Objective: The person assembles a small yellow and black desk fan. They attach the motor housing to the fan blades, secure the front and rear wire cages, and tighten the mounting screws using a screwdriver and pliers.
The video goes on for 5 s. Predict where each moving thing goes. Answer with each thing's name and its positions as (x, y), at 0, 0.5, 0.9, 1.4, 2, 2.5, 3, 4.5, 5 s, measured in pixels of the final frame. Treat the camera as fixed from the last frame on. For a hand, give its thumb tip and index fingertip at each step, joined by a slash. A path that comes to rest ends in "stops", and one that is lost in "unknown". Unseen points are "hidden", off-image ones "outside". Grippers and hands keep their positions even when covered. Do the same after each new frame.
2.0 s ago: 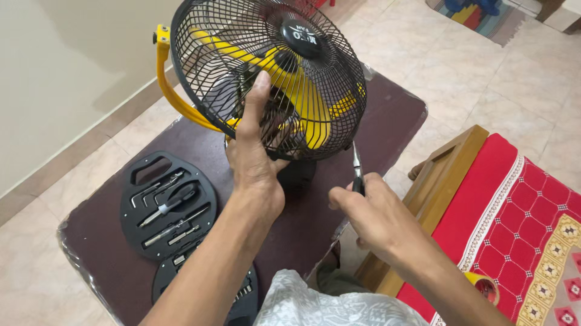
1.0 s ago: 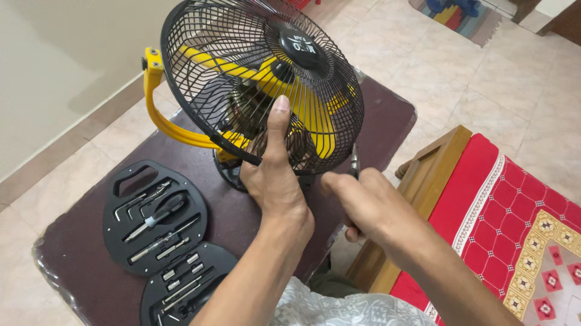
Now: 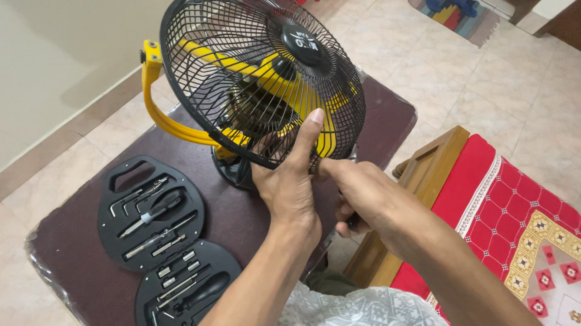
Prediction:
yellow and black desk fan: (258, 101) (255, 100) (244, 97) (264, 95) (268, 101) (280, 102) (265, 99) (270, 100) (269, 104)
black wire front fan cage: (283, 63) (280, 62) (268, 56) (289, 54) (290, 61) (293, 52) (265, 51) (264, 57) (262, 62)
black-handled needle-nose pliers: (353, 168) (356, 165) (359, 174) (394, 163) (374, 187) (401, 120) (399, 110) (396, 119) (401, 81)
left hand: (317, 118)/(299, 121) (323, 120)/(299, 118) (307, 112)/(294, 124) (322, 110)/(307, 121) (185, 52)/(204, 76) (242, 76)/(254, 84) (279, 93)/(294, 83) (219, 88)/(262, 96) (241, 93)/(277, 97)
right hand: (323, 159)/(326, 195) (342, 184)/(358, 218) (355, 204)/(373, 205) (407, 189)/(409, 174) (362, 179)/(352, 192) (385, 112)/(380, 117) (383, 132)/(388, 149) (369, 146)/(424, 165) (380, 108)/(438, 117)

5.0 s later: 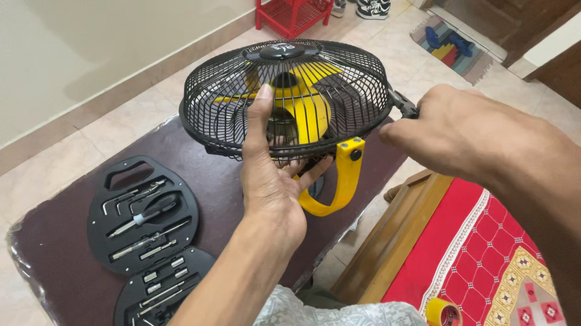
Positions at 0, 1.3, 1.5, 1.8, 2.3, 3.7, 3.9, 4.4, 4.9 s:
yellow and black desk fan: (286, 113) (290, 111) (291, 110) (294, 112) (294, 110) (279, 112) (275, 117) (269, 127) (267, 117)
black wire front fan cage: (285, 74) (265, 73) (266, 73) (274, 74) (281, 73) (303, 72) (309, 80) (310, 86) (310, 71)
black-handled needle-nose pliers: (408, 109) (422, 104) (426, 106) (439, 113) (454, 107) (440, 125) (402, 91) (374, 70) (365, 67)
left hand: (265, 100)/(293, 109) (271, 82)/(278, 86) (279, 89)/(295, 94) (284, 92)/(296, 94) (288, 92)/(303, 102) (226, 25)/(245, 56) (237, 17)/(241, 49) (261, 16)/(225, 33) (299, 61)/(211, 71)
right hand: (387, 130)/(439, 145) (432, 144)/(423, 141) (429, 140)/(468, 143) (445, 149)/(470, 145) (473, 145)/(483, 128) (426, 158)/(420, 143) (391, 105)/(382, 95) (369, 66)/(359, 78) (360, 69)/(349, 73)

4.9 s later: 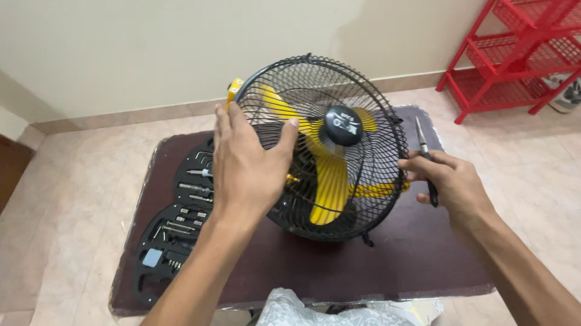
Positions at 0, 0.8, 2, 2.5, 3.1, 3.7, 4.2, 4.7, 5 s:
black wire front fan cage: (330, 136) (378, 120) (77, 139) (74, 136) (249, 58) (383, 81) (478, 98) (452, 98) (442, 115)
black-handled needle-nose pliers: (427, 161) (521, 147) (410, 228) stops
left hand: (293, 121)/(226, 102) (316, 71)/(260, 79) outside outside outside/(57, 33) unknown
right hand: (410, 159)/(404, 158) (508, 159)/(486, 152) (406, 213)/(417, 189) (415, 176)/(425, 166) (284, 123)/(316, 92) outside/(497, 189) outside/(575, 130) (542, 126)/(524, 116) (494, 148)/(482, 144)

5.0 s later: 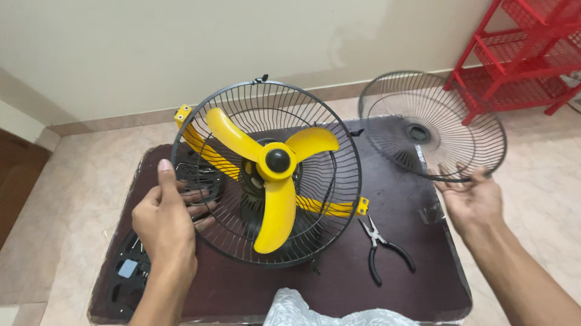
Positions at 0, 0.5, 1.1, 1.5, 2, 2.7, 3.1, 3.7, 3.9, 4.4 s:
yellow and black desk fan: (270, 177) (267, 176) (282, 172) (279, 170) (276, 170) (269, 172) (267, 173) (265, 176) stops
black wire front fan cage: (427, 129) (382, 159) (346, 171) stops
left hand: (166, 160)/(189, 183) (153, 146)/(182, 169) (168, 135)/(182, 151) (160, 137)/(178, 152) (159, 136)/(181, 155) (158, 135)/(181, 155) (161, 137)/(181, 156) (231, 203)/(225, 175) (227, 202)/(226, 176) (235, 206)/(223, 172)
right hand: (478, 167)/(467, 161) (406, 204)/(416, 195) (297, 169)/(307, 151) (278, 157)/(273, 140) (290, 159)/(287, 154) (271, 162)/(274, 152) (231, 171)/(255, 151) (233, 170)/(252, 162) (236, 170)/(252, 164) (237, 176)/(259, 159)

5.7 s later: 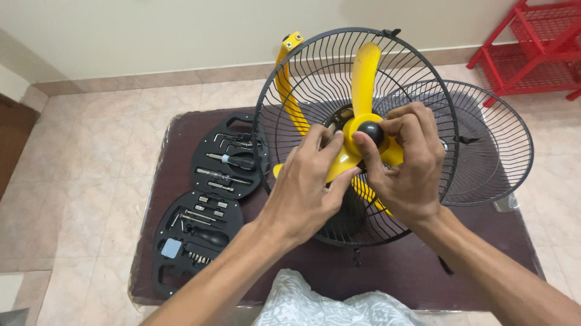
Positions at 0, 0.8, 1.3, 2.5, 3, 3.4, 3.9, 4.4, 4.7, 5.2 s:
left hand: (355, 175)/(343, 137) (364, 201)/(340, 148) (395, 228)/(402, 217) (309, 161)/(299, 130) (421, 168)/(416, 149) (386, 165)/(386, 166) (250, 130)/(262, 143) (243, 139)/(202, 109) (280, 142)/(228, 113) (279, 146)/(234, 115)
right hand: (357, 134)/(387, 132) (368, 145)/(392, 124) (385, 167)/(408, 131) (433, 153)/(406, 138) (449, 177)/(457, 173) (432, 192)/(391, 157) (428, 122)/(431, 86) (438, 115)/(422, 112) (413, 128)/(424, 101) (398, 126)/(412, 82)

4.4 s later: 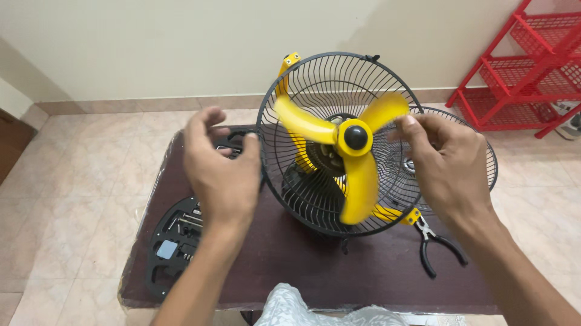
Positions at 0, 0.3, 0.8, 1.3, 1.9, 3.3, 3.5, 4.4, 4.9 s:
left hand: (250, 137)/(217, 111) (281, 142)/(238, 117) (280, 145)/(242, 120) (284, 152)/(234, 120) (258, 132)/(277, 147) (268, 134)/(258, 129) stops
right hand: (408, 121)/(397, 122) (388, 129)/(397, 111) (376, 126)/(387, 95) (374, 137)/(373, 107) (356, 160)/(368, 129) (361, 166)/(365, 149) (359, 167)/(362, 152) (351, 167)/(361, 151) (349, 165)/(360, 148)

